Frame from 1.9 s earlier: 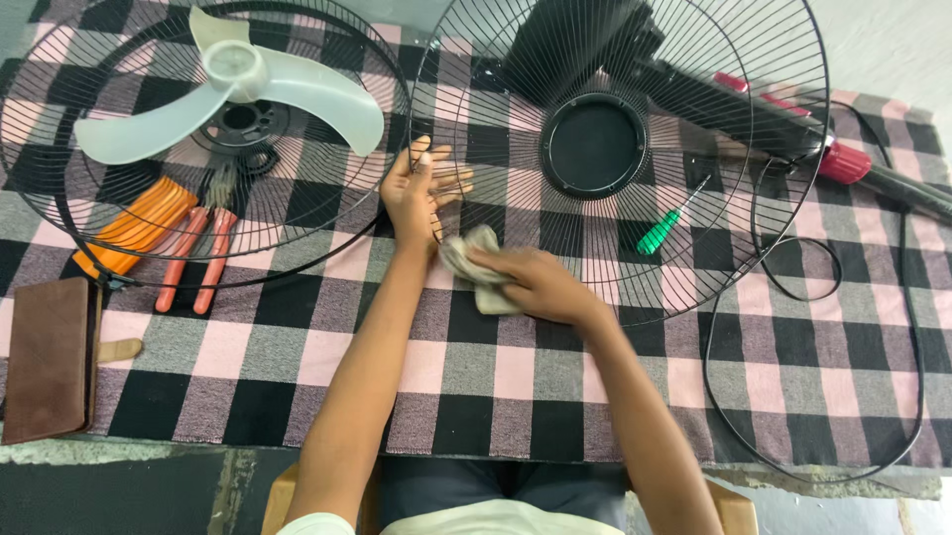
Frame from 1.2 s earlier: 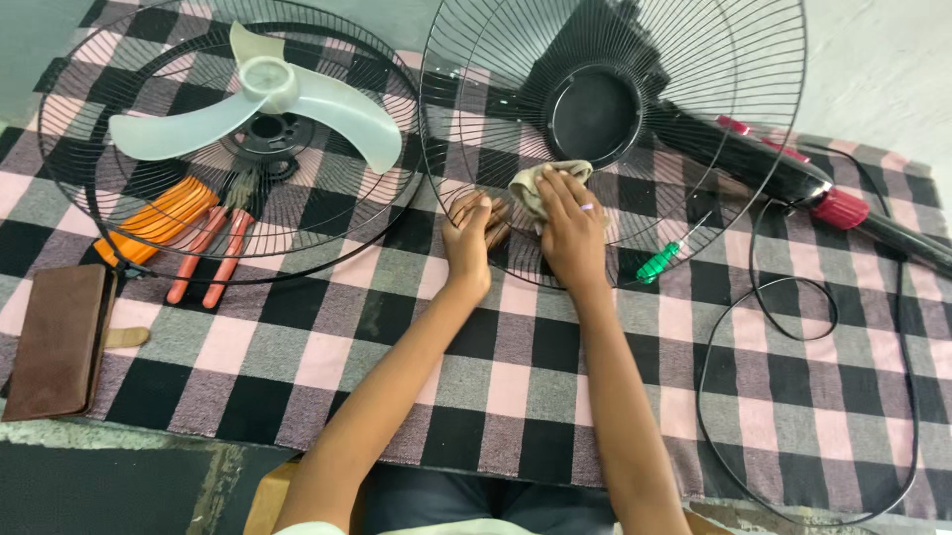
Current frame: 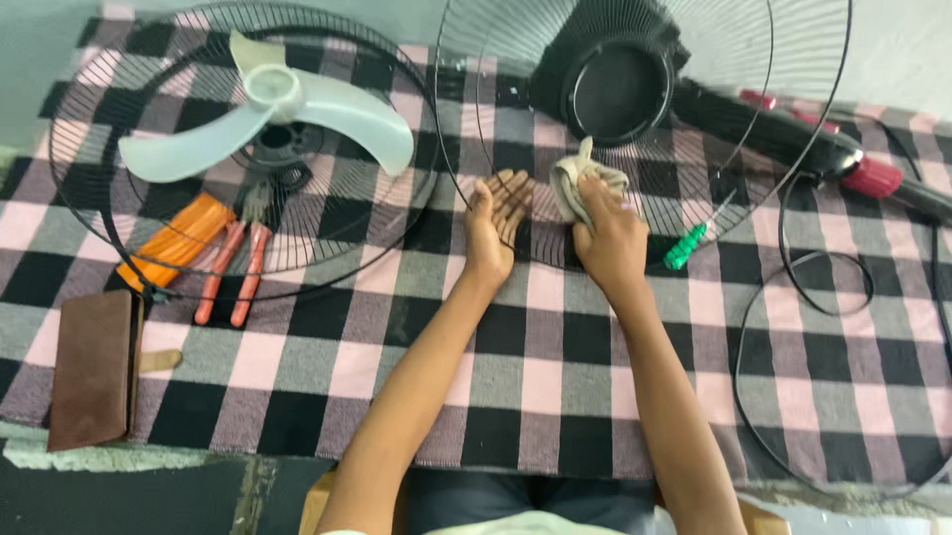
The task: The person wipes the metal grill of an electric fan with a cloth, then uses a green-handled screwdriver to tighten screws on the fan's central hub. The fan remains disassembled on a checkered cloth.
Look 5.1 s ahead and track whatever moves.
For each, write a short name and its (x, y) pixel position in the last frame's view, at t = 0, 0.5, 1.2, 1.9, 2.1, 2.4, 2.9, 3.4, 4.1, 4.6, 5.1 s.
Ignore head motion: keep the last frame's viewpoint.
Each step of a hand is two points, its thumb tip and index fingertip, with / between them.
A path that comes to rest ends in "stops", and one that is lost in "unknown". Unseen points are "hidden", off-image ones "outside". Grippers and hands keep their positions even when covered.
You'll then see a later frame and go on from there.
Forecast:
black wire fan grill with floral hub: (619, 92) (616, 101) (633, 107) (625, 104) (624, 111) (623, 107) (612, 109) (615, 110) (601, 101) (605, 89) (621, 116)
beige cleaning cloth: (583, 181) (597, 201) (591, 213) (548, 225) (538, 250) (603, 259) (604, 208) (641, 197) (567, 235) (739, 85) (678, 230)
right hand: (583, 223)/(583, 181) (615, 205)/(613, 167) (601, 230)/(587, 214) (553, 254)/(546, 225) (547, 268)/(532, 243) (624, 269)/(598, 259) (598, 225)/(592, 209) (661, 192)/(644, 170) (579, 263)/(554, 241) (779, 111)/(760, 100) (652, 252)/(678, 224)

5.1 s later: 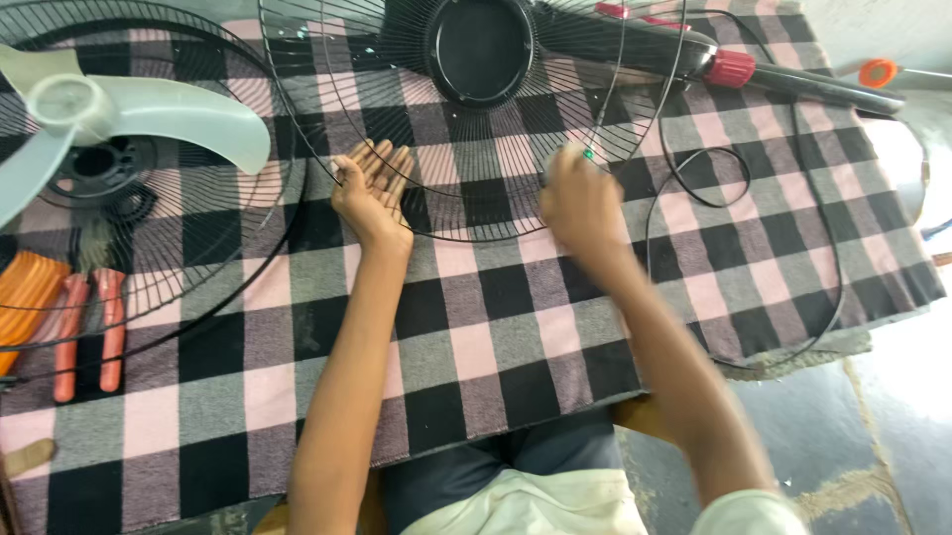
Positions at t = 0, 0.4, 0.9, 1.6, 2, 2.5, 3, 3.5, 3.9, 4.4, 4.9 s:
black wire fan grill with floral hub: (480, 51) (468, 43) (484, 46) (485, 66) (487, 64) (483, 60) (495, 74) (525, 106) (519, 112) (512, 95) (498, 53)
beige cleaning cloth: (568, 159) (452, 213) outside (533, 49) outside (539, 37) outside outside outside outside outside
left hand: (335, 156)/(370, 144) (334, 159)/(364, 148) (343, 151)/(371, 149) (346, 166)/(377, 161) (348, 159)/(374, 155) (346, 161)/(375, 155) (352, 168)/(382, 164) (362, 168)/(393, 167) (358, 165)/(390, 166) (350, 162)/(381, 161) (342, 166)/(377, 163)
right hand: (550, 188)/(567, 153) (442, 229)/(444, 205) outside (559, 51)/(522, 14) outside (551, 45)/(538, 1) outside outside outside outside (326, 31)/(307, 30)

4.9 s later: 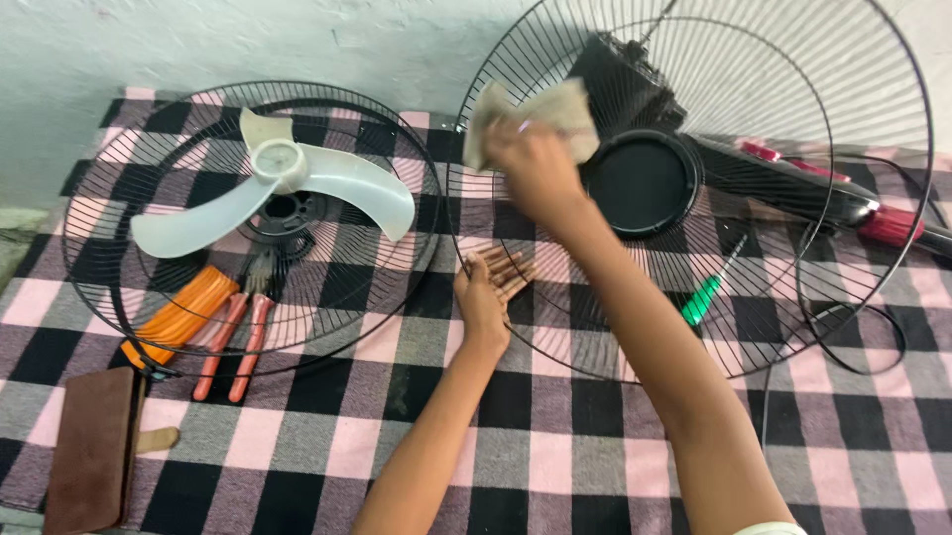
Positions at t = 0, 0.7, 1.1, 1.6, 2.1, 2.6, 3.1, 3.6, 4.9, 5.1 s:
black wire fan grill with floral hub: (643, 184) (643, 194) (643, 204) (654, 213) (652, 210) (654, 204) (653, 219) (646, 211) (640, 211) (639, 205)
beige cleaning cloth: (528, 122) (616, 101) (553, 248) (562, 260) (560, 262) (604, 226) (562, 266) (588, 261) (591, 282) (586, 252)
left hand: (473, 249)/(502, 251) (473, 245)/(501, 235) (465, 246)/(492, 227) (478, 249)/(492, 223) (498, 249)/(486, 222) (488, 247)/(502, 220) (490, 246)/(504, 222) (481, 248)/(501, 223) (487, 251)/(487, 235) (487, 251)/(487, 234)
right hand: (499, 146)/(486, 143) (619, 160)/(609, 108) (549, 276)/(513, 251) (554, 297)/(523, 267) (556, 300)/(524, 270) (597, 264)/(575, 225) (530, 307)/(521, 273) (557, 274)/(552, 251) (557, 292)/(568, 262) (530, 257)/(566, 207)

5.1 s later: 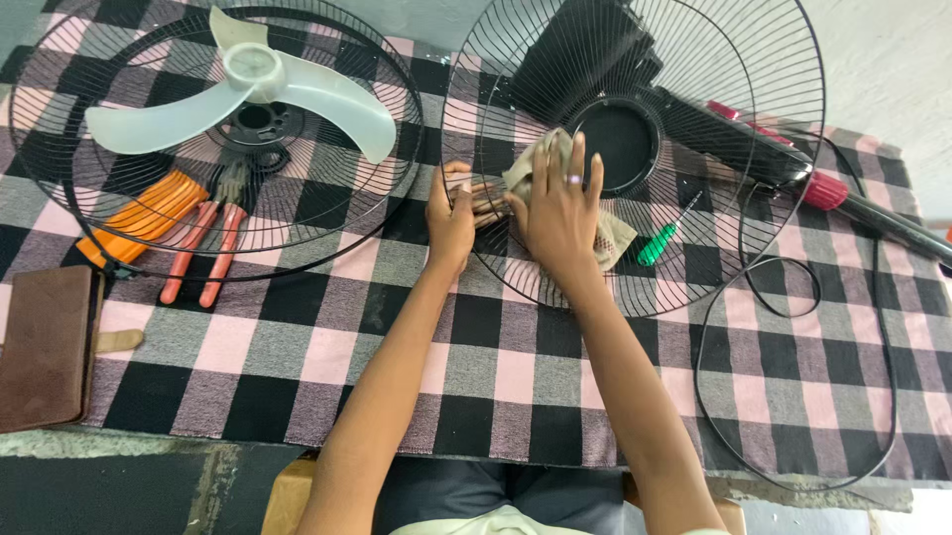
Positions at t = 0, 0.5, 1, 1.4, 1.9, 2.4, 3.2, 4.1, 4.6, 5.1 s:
black wire fan grill with floral hub: (613, 147) (617, 163) (619, 161) (626, 180) (625, 179) (628, 172) (628, 167) (705, 89) (677, 93) (687, 228)
beige cleaning cloth: (562, 190) (555, 197) (554, 155) (544, 220) (556, 186) (620, 227) (656, 216) (868, 242) (915, 155) (888, 225)
left hand: (468, 187)/(469, 170) (471, 193)/(472, 174) (471, 189)/(475, 172) (479, 196)/(482, 176) (480, 191)/(485, 171) (482, 187)/(486, 168) (481, 171)/(482, 158) (419, 158)/(481, 114) (461, 168)/(510, 152) (558, 232)/(569, 247)
right hand: (509, 193)/(545, 146) (481, 213)/(538, 163) (506, 129)/(575, 85) (489, 243)/(537, 195) (507, 192)/(557, 146) (620, 256)/(617, 223) (659, 245)/(658, 202) (945, 248)/(923, 213) outside unknown

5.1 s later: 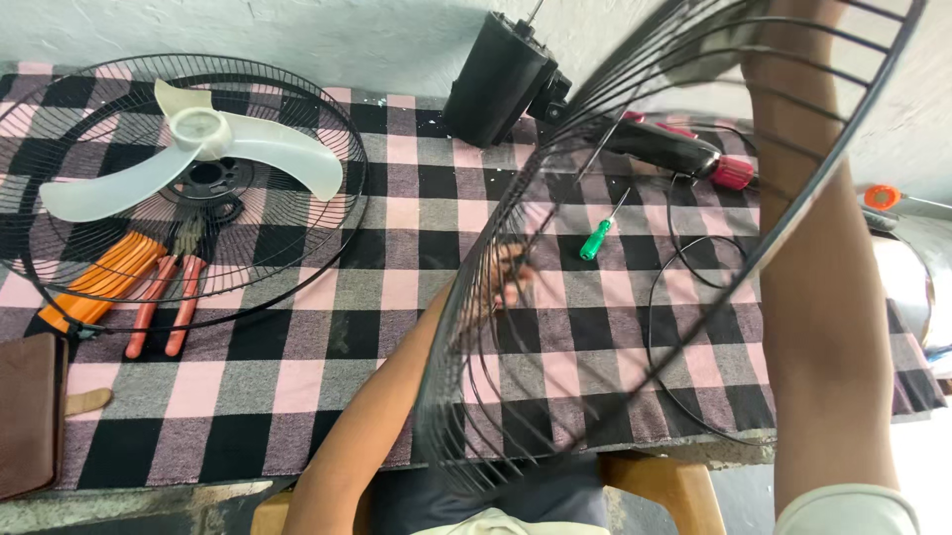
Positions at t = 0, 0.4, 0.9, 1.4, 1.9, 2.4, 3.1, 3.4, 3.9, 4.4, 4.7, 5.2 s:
black wire fan grill with floral hub: (625, 223) (508, 212) (544, 132) (535, 137) (534, 137) (538, 131) (532, 133) (534, 134) (534, 137) (535, 142) (549, 141) (585, 141)
beige cleaning cloth: (779, 196) (765, 256) (648, 222) (619, 243) (597, 178) (602, 162) (467, 236) (497, 155) (470, 199) (439, 245) (469, 223) (546, 200)
left hand: (509, 242)/(523, 255) (353, 197)/(384, 200) (384, 184)/(379, 195) (408, 189)/(396, 189) (420, 195)/(387, 179) (423, 194)/(394, 179) (399, 192)/(380, 176) (393, 194)/(383, 179) (364, 198)/(392, 188) (363, 202)/(398, 194) (383, 204)/(412, 213) (443, 222)/(441, 209)

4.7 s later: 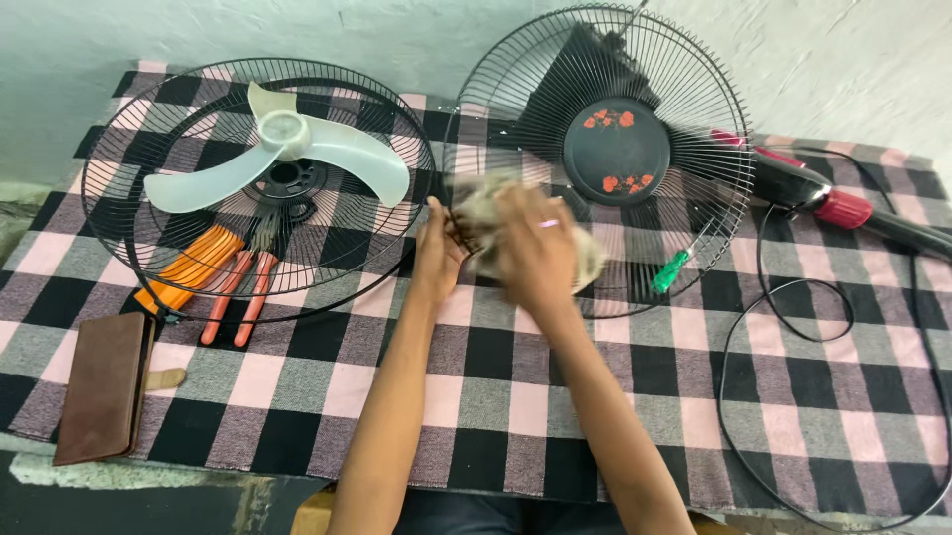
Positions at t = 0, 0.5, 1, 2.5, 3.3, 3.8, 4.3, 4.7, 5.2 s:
black wire fan grill with floral hub: (616, 152) (656, 153) (658, 157) (629, 164) (648, 152) stops
beige cleaning cloth: (521, 230) (604, 213) (549, 235) (543, 221) (577, 154) (507, 201) (587, 154) (583, 159) (595, 159)
left hand: (439, 205)/(468, 216) (497, 227)/(496, 214) (491, 225)/(497, 230) (470, 213)/(485, 222) (458, 204)/(489, 222) (442, 192)/(485, 193) (452, 195)/(494, 201) (465, 197)/(495, 200) (473, 207)/(491, 200)
right hand: (510, 234)/(506, 198) (593, 220)/(606, 182) (517, 255)/(527, 206) (536, 235)/(537, 196) (550, 168)/(580, 114) (467, 207)/(463, 186) (572, 170)/(581, 137) (550, 175)/(574, 122) (608, 167)/(610, 126)

